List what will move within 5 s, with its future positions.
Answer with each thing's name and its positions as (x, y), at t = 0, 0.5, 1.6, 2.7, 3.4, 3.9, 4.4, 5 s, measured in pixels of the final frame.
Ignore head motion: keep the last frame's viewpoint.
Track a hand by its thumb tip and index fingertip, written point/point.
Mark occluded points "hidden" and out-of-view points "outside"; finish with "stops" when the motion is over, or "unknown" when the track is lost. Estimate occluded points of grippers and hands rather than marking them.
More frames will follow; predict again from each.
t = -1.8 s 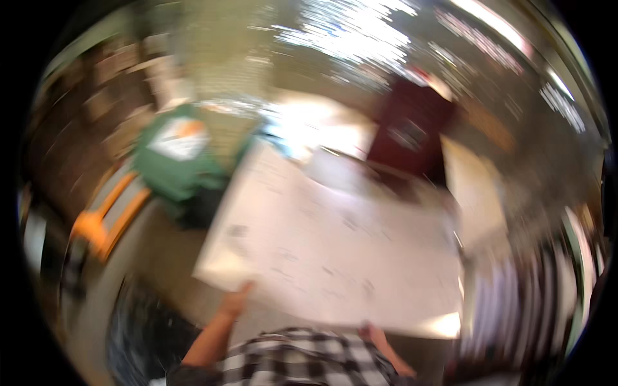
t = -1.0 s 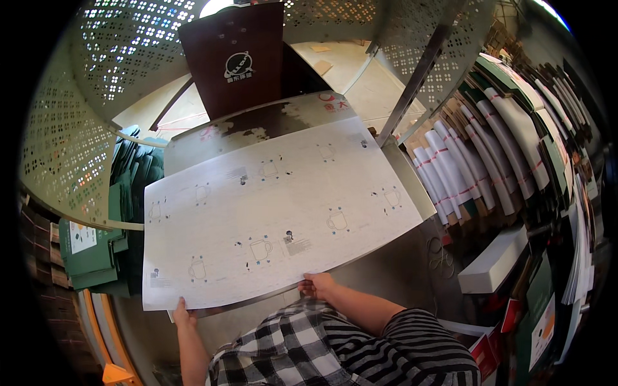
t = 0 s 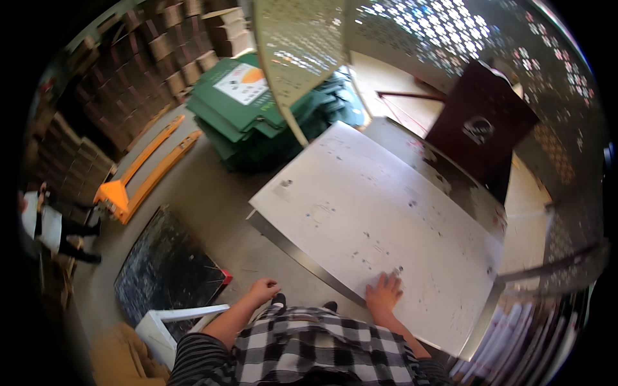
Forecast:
left hand: (280, 290)/(277, 285) (276, 290)/(272, 282) (131, 238)/(114, 231) (187, 264)/(183, 250) (221, 306)/(214, 297) (244, 354)/(228, 351) outside outside
right hand: (368, 288)/(385, 274) (375, 288)/(389, 273) (146, 123)/(147, 124) (189, 50)/(202, 31) (264, 12)/(255, 9) (234, 281)/(233, 278) outside outside

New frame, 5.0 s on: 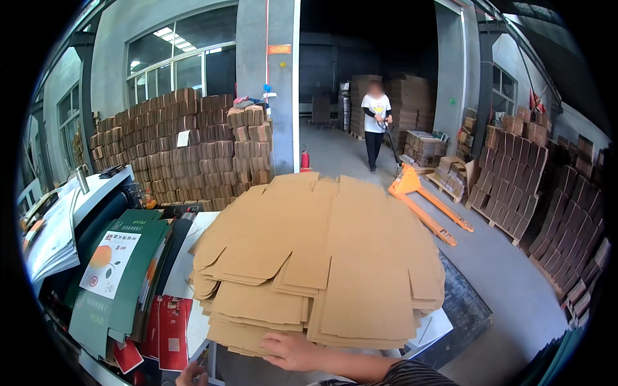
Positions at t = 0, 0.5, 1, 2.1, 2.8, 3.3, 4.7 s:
left hand: (203, 376)/(198, 366) (132, 354)/(112, 338) (115, 373)/(98, 362) (107, 326)/(113, 329) (77, 301)/(86, 297) (104, 310)/(109, 310) (91, 330)/(101, 326)
right hand: (267, 357)/(261, 344) (195, 352)/(195, 340) (136, 306)/(141, 313) (132, 304)/(141, 317) (106, 279)/(112, 287) (129, 276)/(128, 283) (128, 282)/(128, 284)

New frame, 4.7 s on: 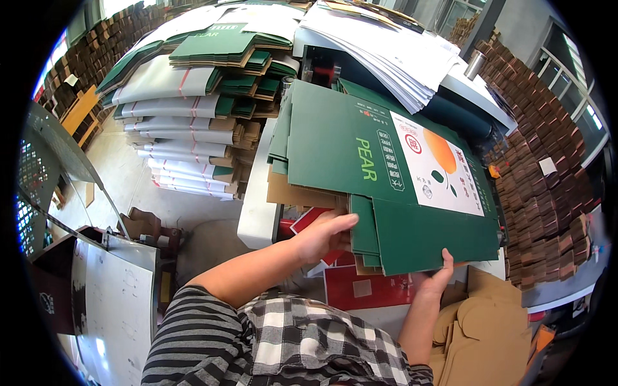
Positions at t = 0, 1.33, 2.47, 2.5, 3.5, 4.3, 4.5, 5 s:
stack of flat green pear cartons: (436, 164) (431, 197) (430, 198) (430, 197) (467, 165) (76, 316) (102, 350) (118, 356)
left hand: (355, 215)/(368, 219) (379, 129)/(365, 113) (404, 134)/(389, 125) (406, 134)/(391, 125) unknown
right hand: (446, 248)/(439, 239) (419, 292)/(414, 285) (422, 279)/(417, 279) (423, 278)/(418, 278) (463, 247)/(448, 225) (153, 270)/(155, 250) (133, 301)/(127, 282) (129, 308)/(131, 301)

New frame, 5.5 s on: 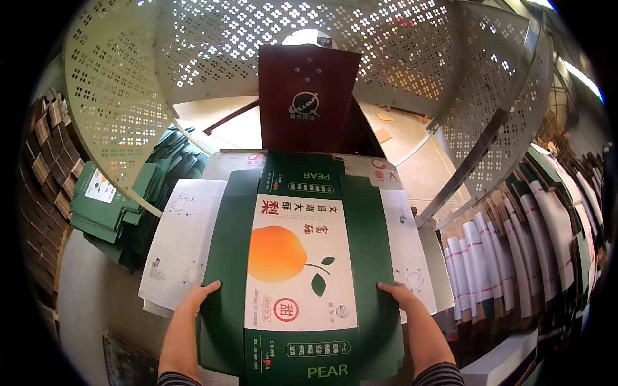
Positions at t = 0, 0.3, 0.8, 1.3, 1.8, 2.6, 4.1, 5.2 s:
left hand: (217, 284)/(213, 288) (219, 280)/(210, 278) (222, 285)/(210, 273) (210, 227)/(202, 226) (226, 229)/(219, 219) (221, 238)/(206, 229) (209, 316)/(192, 308) (344, 384)/outside
right hand: (380, 286)/(383, 289) (386, 275)/(391, 283) (378, 283)/(392, 286) (378, 224)/(391, 227) (366, 220)/(373, 222) (381, 244)/(391, 248) (385, 331)/(385, 332) (351, 186)/(357, 170)

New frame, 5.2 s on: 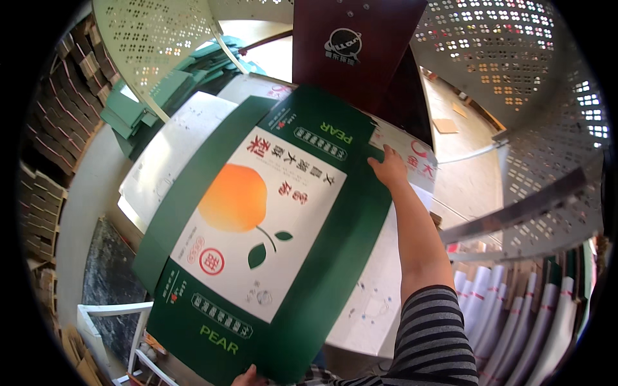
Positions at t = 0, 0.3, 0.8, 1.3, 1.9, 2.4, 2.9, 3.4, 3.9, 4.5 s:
left hand: (251, 360)/(259, 368) (252, 340)/(262, 348) (256, 332)/(265, 339) (262, 337)/(271, 343) (271, 368)/(275, 370) (211, 148)/(188, 140) (223, 139)/(211, 149) (213, 140)/(201, 149) (207, 138)/(203, 152) (208, 146)/(202, 158)
right hand: (370, 160)/(387, 145) (363, 153)/(378, 147) (360, 155)/(376, 154) (361, 158)/(374, 158) (371, 172)/(391, 153) (377, 212)/(380, 212) (376, 208)/(377, 213) (376, 211)/(375, 223) (367, 209)/(368, 223) (369, 204)/(370, 212)

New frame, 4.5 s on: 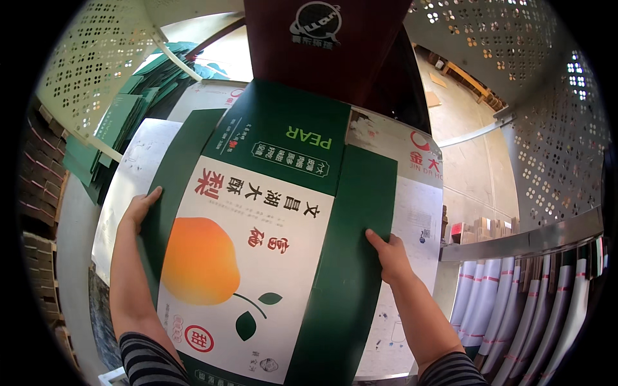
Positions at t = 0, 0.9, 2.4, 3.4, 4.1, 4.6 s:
stack of flat green pear cartons: (241, 266) (247, 259) (241, 259) (229, 275) (256, 248) (234, 255)
left hand: (159, 188)/(159, 200) (170, 186)/(166, 195) (133, 274)/(137, 281) (145, 313)/(137, 305) (137, 340)/(148, 332) (145, 336)/(153, 329)
right hand: (370, 230)/(370, 234) (372, 219)/(377, 223) (344, 373)/(360, 370) outside/(334, 382) (369, 369)/(376, 368) (357, 236)/(392, 220)

